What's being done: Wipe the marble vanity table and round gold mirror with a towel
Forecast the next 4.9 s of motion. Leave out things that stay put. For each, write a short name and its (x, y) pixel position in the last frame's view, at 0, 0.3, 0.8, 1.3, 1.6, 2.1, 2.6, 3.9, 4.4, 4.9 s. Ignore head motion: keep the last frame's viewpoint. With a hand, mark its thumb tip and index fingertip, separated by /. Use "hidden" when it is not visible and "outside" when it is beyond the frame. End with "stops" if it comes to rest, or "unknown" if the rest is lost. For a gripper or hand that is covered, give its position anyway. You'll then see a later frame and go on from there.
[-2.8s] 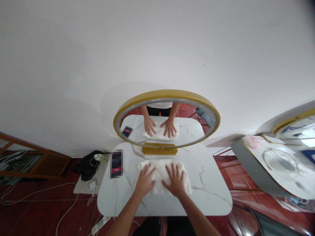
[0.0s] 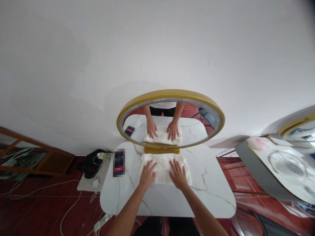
white towel: (164, 168) (164, 184) (164, 183) (163, 170) (163, 186) (155, 192) (145, 191) (140, 169) (144, 174) (145, 178)
left hand: (153, 173)/(157, 163) (151, 188)/(155, 177) (151, 189)/(155, 177) (151, 175)/(155, 164) (150, 191)/(155, 179) (142, 197)/(147, 185) (132, 196)/(137, 183) unknown
right hand: (172, 172)/(171, 161) (173, 189)/(172, 176) (172, 189)/(171, 176) (171, 173)/(170, 163) (173, 193)/(171, 180) (164, 197)/(162, 184) (155, 197)/(153, 183) (143, 187)/(144, 169) (151, 192)/(147, 175) (152, 198)/(149, 180)

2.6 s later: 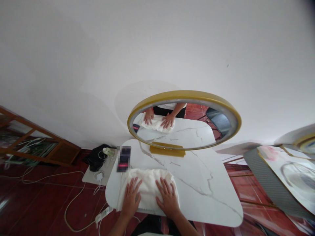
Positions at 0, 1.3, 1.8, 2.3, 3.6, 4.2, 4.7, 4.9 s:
white towel: (149, 189) (145, 168) (148, 172) (150, 176) (155, 192) (155, 169) (155, 190) (155, 190)
right hand: (159, 196)/(157, 182) (147, 185)/(149, 167) (155, 191)/(152, 173) (156, 197)/(153, 179) (164, 212)/(163, 189) (159, 178)/(161, 162) (162, 210)/(162, 185) (162, 210)/(163, 184)

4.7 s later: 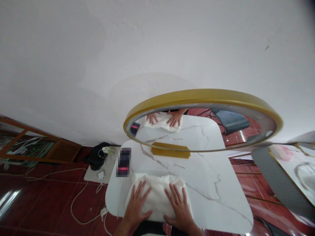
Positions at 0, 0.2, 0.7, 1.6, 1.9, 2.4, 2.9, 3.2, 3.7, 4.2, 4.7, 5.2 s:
white towel: (158, 196) (158, 195) (167, 173) (170, 192) (173, 195) (185, 191) (187, 180) (195, 194) (192, 182) (200, 191) (213, 201) (218, 181)
left hand: (151, 211)/(150, 189) (152, 209)/(151, 187) (163, 181)/(161, 165) (169, 198)/(170, 181) (171, 202)/(172, 186) (181, 199)/(183, 182) (182, 185)/(184, 171) (191, 200)/(191, 185) (186, 187)/(187, 173) (191, 196)/(191, 180) (203, 204)/(202, 186) (209, 182)/(208, 169)
right hand: (166, 217)/(166, 190) (166, 216)/(167, 189) (172, 183)/(174, 168) (170, 198)/(173, 180) (175, 204)/(178, 185) (188, 200)/(189, 181) (190, 186)/(190, 170) (199, 202)/(198, 183) (195, 189)/(197, 172) (204, 198)/(207, 182) (221, 211)/(226, 194) (223, 187)/(229, 174)

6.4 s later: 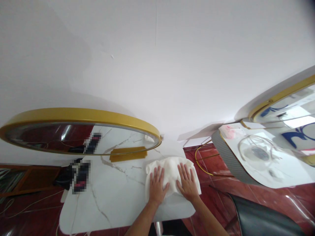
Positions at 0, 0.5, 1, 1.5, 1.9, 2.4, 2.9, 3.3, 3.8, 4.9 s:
white towel: (172, 177) (165, 198) (136, 201) (153, 202) (155, 200) (151, 197) (167, 175) (167, 158) (167, 159) (152, 199)
left hand: (167, 182)/(164, 169) (158, 206)/(156, 187) (129, 212)/(127, 195) (145, 213)/(144, 192) (147, 210)/(147, 190) (144, 208)/(143, 188) (160, 181)/(159, 166) (162, 164)/(160, 153) (162, 165)/(161, 153) (145, 211)/(145, 190)
right hand: (178, 179)/(179, 167) (173, 203)/(175, 187) (143, 210)/(145, 189) (161, 210)/(162, 192) unknown

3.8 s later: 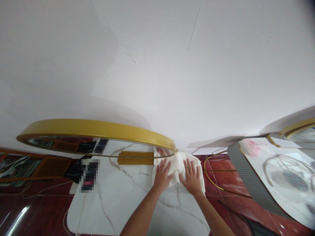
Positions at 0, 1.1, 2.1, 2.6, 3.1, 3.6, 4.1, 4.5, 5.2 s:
white towel: (177, 170) (160, 213) (136, 185) (135, 208) (132, 186) (119, 211) (115, 198) (115, 186) (121, 201)
left hand: (171, 175)/(170, 162) (151, 224)/(152, 201) (131, 191)/(131, 177) unknown
right hand: (181, 174)/(185, 162) (167, 221)/(170, 204) (140, 191)/(144, 177) (144, 220)/(144, 202) (139, 193)/(141, 178) (127, 222)/(126, 202) (118, 214)/(119, 196) (112, 207)/(117, 188) (128, 218)/(127, 201)

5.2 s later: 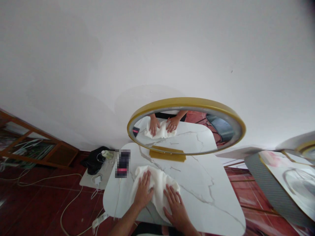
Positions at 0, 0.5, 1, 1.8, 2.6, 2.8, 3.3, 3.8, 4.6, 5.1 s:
white towel: (157, 191) (163, 187) (166, 187) (171, 192) (193, 173) (189, 171) (191, 172) (188, 173) (167, 169) (181, 170)
left hand: (150, 189)/(150, 173) (158, 196)/(155, 175) (159, 195)/(157, 175) (166, 197)/(167, 180) (156, 171)/(157, 157) (155, 171)/(157, 157) (154, 171)/(157, 157) (154, 168)/(157, 157) (150, 170)/(152, 160) (150, 170)/(152, 160)
right hand: (166, 207)/(164, 190) (173, 195)/(174, 183) (172, 195)/(174, 182) (167, 200)/(172, 182) (193, 170)/(192, 159) (186, 169)/(185, 156) (190, 172)/(183, 158) (188, 177)/(180, 162) (162, 174)/(158, 161) (177, 173)/(175, 159)

